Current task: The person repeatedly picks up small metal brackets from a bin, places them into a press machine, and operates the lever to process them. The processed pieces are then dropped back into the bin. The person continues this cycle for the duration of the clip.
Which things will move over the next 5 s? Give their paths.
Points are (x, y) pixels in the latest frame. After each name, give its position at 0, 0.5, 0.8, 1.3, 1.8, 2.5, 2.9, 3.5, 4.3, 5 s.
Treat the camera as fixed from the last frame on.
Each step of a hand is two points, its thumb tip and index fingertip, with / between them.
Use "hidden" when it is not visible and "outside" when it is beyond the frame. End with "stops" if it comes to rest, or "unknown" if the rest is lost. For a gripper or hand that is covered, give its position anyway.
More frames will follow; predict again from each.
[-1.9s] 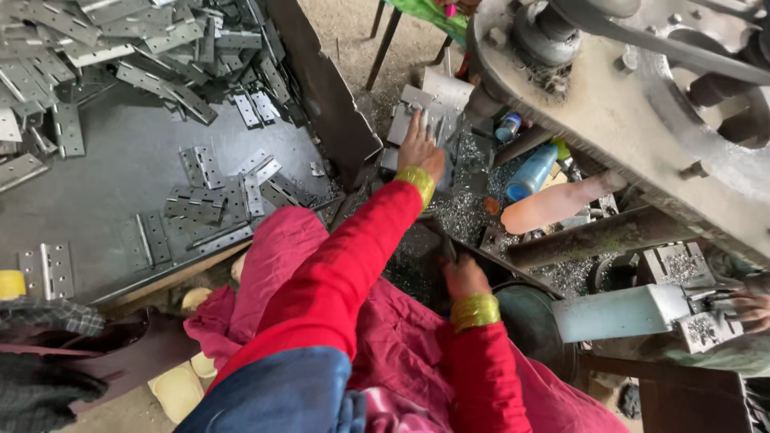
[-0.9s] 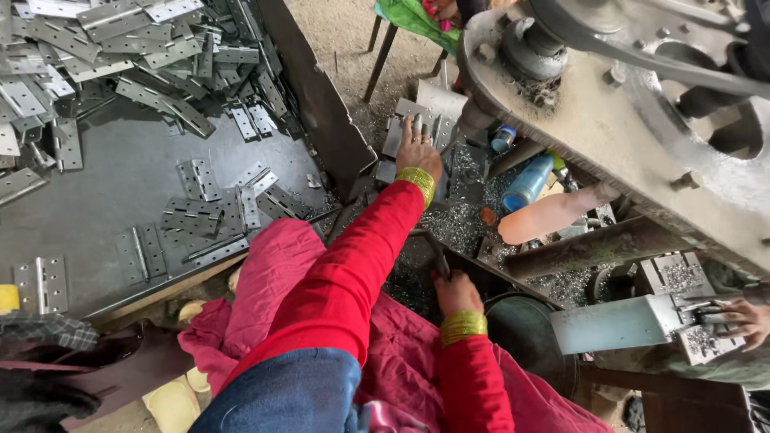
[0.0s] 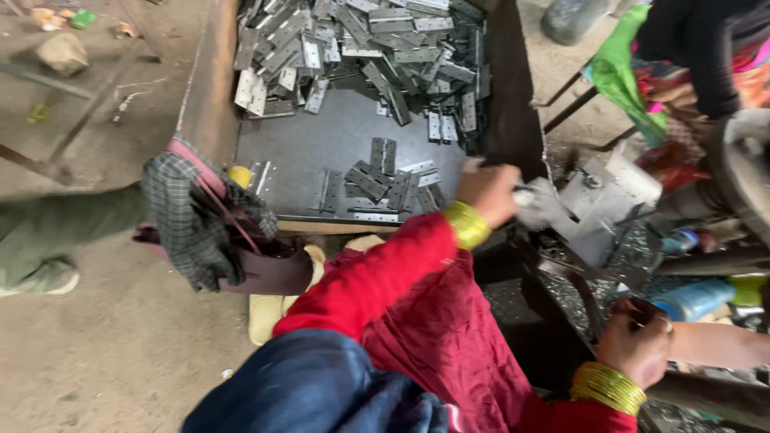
dark metal press lever: (590, 301) (589, 307) (586, 311) (609, 319) (620, 323) (535, 340) (542, 335) (560, 330) (537, 334) (585, 316)
steel hinge: (538, 202) (325, 177) stops
steel hinge: (367, 180) (372, 188) (375, 193) (560, 294) (616, 285) (586, 236) (593, 235) (595, 226) (603, 211) (595, 243)
left hand: (517, 196)/(504, 188) (362, 172)/(349, 151) (379, 184)/(363, 170) (559, 279)/(559, 269) (596, 293)/(608, 281) (581, 257)/(571, 257) (581, 256)/(571, 253) (582, 246)/(583, 237) (586, 235)/(605, 216) (574, 276)/(575, 250)
right hand: (621, 304)/(632, 312) (615, 311)/(629, 321) (604, 318)/(624, 327) (594, 322)/(607, 315) (603, 320)/(637, 319) (529, 349)/(543, 352) (535, 341)/(548, 349) (548, 339)/(560, 351) (527, 349)/(534, 362) (593, 322)/(634, 330)

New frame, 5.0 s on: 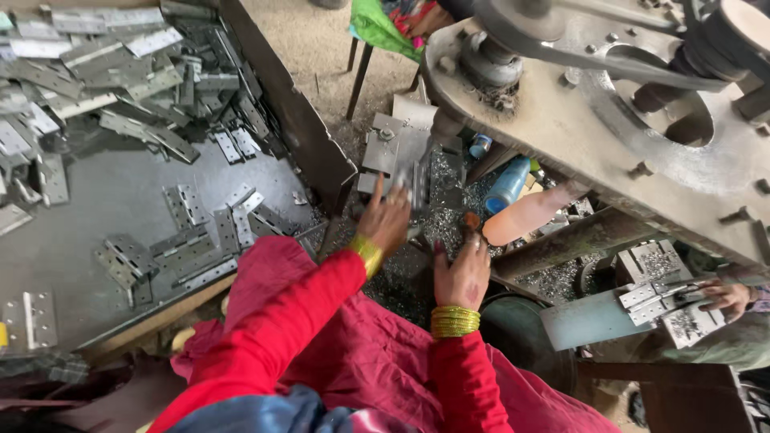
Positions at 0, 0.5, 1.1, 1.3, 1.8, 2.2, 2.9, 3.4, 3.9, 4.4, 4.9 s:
dark metal press lever: (433, 247) (439, 251) (421, 279) (432, 258) (428, 268) (432, 266) (433, 242) (435, 243) (437, 250) (429, 256) (429, 256)
steel hinge: (411, 183) (420, 166) (405, 169) (405, 160) (405, 146) (406, 139) (400, 192) (54, 291) stops
steel hinge: (182, 247) (182, 247) (182, 247) (182, 247) (182, 247) (182, 247) (182, 247) (182, 247) (193, 250) (370, 187) (408, 178)
left hand: (412, 218)/(403, 196) (432, 188)/(424, 188) (415, 200)/(405, 192) (408, 196)/(402, 199) (407, 176)/(403, 166) (408, 168)/(410, 151) (393, 197)/(394, 188) (137, 238)/(120, 227) (177, 245)/(165, 230) (365, 193)/(360, 181) (410, 206)/(402, 203)
right hand: (440, 248)/(469, 236) (448, 239)/(470, 232) (414, 297)/(428, 295) (429, 283)/(442, 282) (424, 289)/(438, 290) (427, 287)/(439, 291) (443, 255)/(472, 248) (438, 261)/(452, 263) (436, 267)/(456, 268) (428, 272)/(444, 265) (426, 275)/(441, 268)

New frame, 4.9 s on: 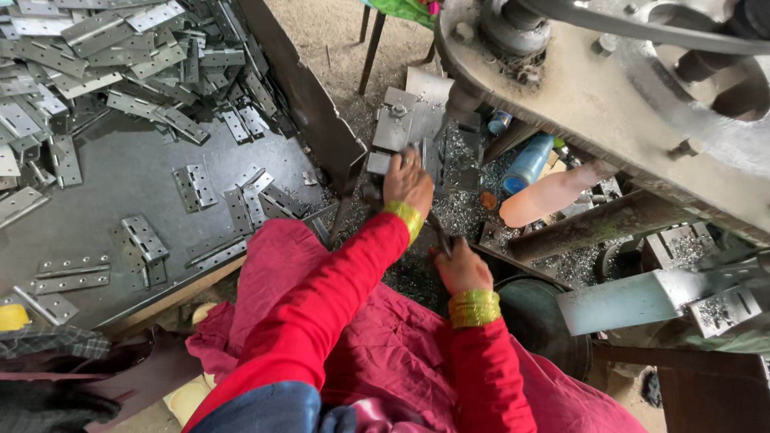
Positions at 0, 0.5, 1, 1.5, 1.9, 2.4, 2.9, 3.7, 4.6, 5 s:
dark metal press lever: (442, 237) (444, 239) (436, 256) (436, 257) (434, 263) (452, 233) (448, 233) (434, 260) stops
steel hinge: (420, 156) (420, 139) (419, 127) (417, 128) (423, 115) (414, 187) (436, 169) (419, 148) (420, 128) (421, 116)
left hand: (422, 186)/(414, 182) (420, 167)/(416, 164) (423, 158)/(418, 154) (420, 155)/(427, 128) (425, 143)/(424, 128) (416, 194)/(425, 175) (439, 182)/(429, 178) (426, 179)/(411, 184) (414, 158)/(414, 154) (428, 143)/(428, 125)
right hand: (438, 256)/(455, 250) (438, 265)/(453, 265) (436, 267)/(451, 269) (434, 271)/(449, 270) (427, 275)/(440, 280) (463, 216)/(484, 202) (466, 218)/(477, 212) (429, 276)/(442, 274) (432, 271)/(446, 271) (435, 274)/(449, 277)

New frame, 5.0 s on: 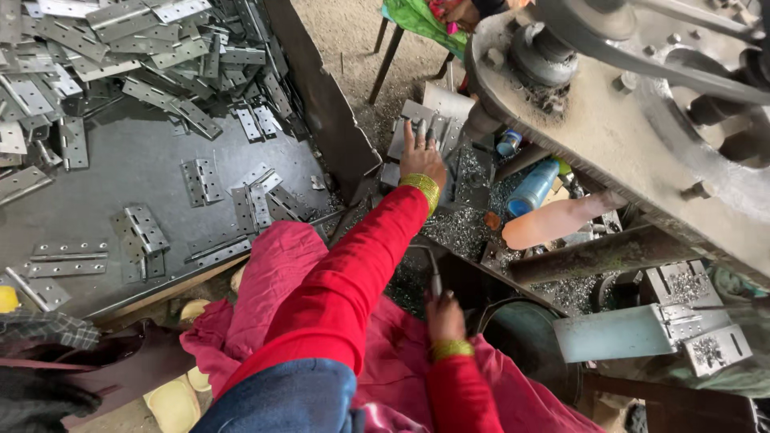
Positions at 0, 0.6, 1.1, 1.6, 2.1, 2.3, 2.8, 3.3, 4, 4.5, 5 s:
dark metal press lever: (434, 274) (453, 248) (454, 243) (455, 239) (454, 239) (448, 238) (446, 247) (434, 276) (443, 260) (436, 270) (440, 272)
steel hinge: (434, 132) (432, 178) (241, 180) (78, 211) stops
steel hinge: (251, 207) (251, 207) (251, 207) (251, 207) (250, 205) (295, 176) (430, 177) (435, 165) (433, 152) (433, 153) (428, 141)
left hand: (439, 159)/(440, 141) (434, 201)/(431, 188) (257, 174)/(233, 177) (230, 201)/(228, 193) (258, 185)/(257, 187) (297, 183)/(300, 174) (429, 201)/(423, 190) (427, 201)/(420, 201) (431, 182)/(424, 181) (432, 182)/(426, 170) (435, 171)/(437, 149)
right hand: (433, 289)/(446, 293) (471, 234)/(497, 225) (474, 230)/(494, 218) (472, 245)/(486, 241) (466, 247)/(488, 251) (462, 250)/(480, 250) (433, 256)/(455, 242) (427, 292)/(441, 290) (438, 280)/(452, 281) (432, 285)/(445, 289) (435, 285)/(447, 289)

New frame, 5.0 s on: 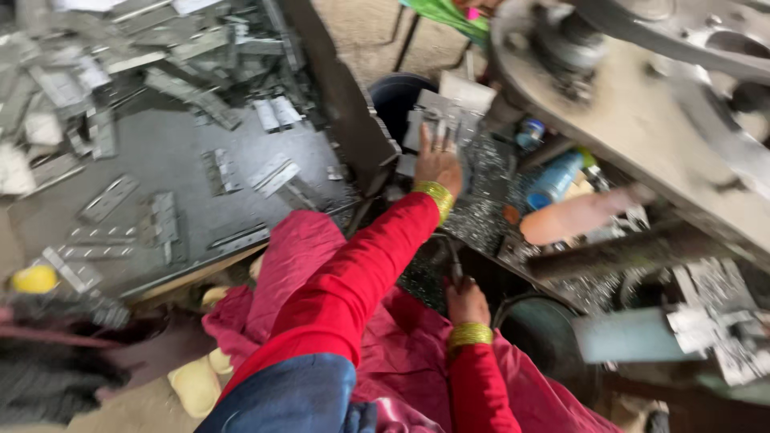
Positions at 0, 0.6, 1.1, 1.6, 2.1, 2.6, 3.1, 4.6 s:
dark metal press lever: (455, 265) (459, 261) (461, 262) (472, 247) (465, 239) (455, 261) (463, 253) (478, 219)
steel hinge: (445, 132) (451, 131) (452, 123) (483, 147) (446, 160) (447, 151) (450, 138) (460, 132)
left hand: (452, 162)/(455, 140) (448, 160)/(448, 149) (457, 156)/(454, 139) (483, 173)/(483, 162) (457, 197)/(434, 185) (444, 183)/(435, 178) (450, 172)/(444, 168) (119, 228)/(99, 210)
right hand: (450, 278)/(461, 282) (455, 276)/(468, 279) (459, 271)/(477, 267) (487, 241)/(494, 237) (476, 241)/(486, 239) (451, 279)/(462, 281) (456, 273)/(469, 274) (501, 226)/(510, 229)

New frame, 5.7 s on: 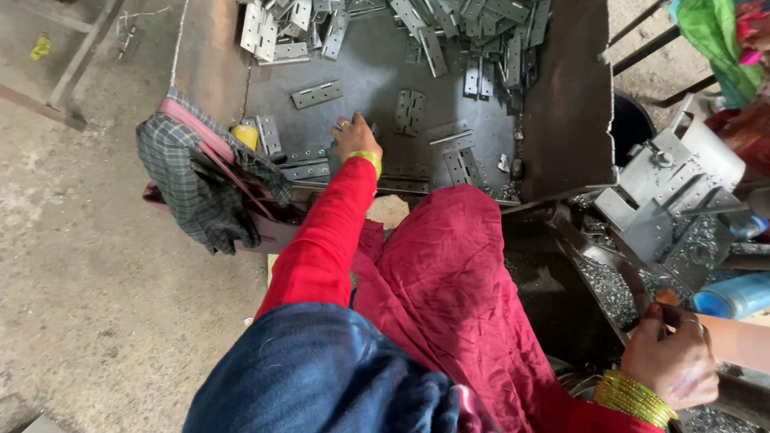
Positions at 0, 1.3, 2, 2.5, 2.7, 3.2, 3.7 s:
dark metal press lever: (635, 286) (633, 288) (649, 290) (707, 331) stops
steel hinge: (340, 147) (348, 128) (387, 142) (501, 284) (483, 268) (544, 237) (657, 110)
steel hinge: (306, 164) hidden hidden (507, 264) (514, 262) hidden hidden
left hand: (370, 143)/(358, 114) (353, 129)/(339, 120) (381, 143)/(376, 134) (471, 294)/(490, 291) (458, 258)/(472, 249) (519, 228)/(526, 216) (648, 119)/(654, 90)
right hand: (655, 322)/(664, 323) (643, 323)/(656, 325) (614, 298)/(630, 299) (523, 289)/(521, 262) (520, 287)/(527, 259) (571, 290)/(598, 269) (665, 325)/(685, 310)

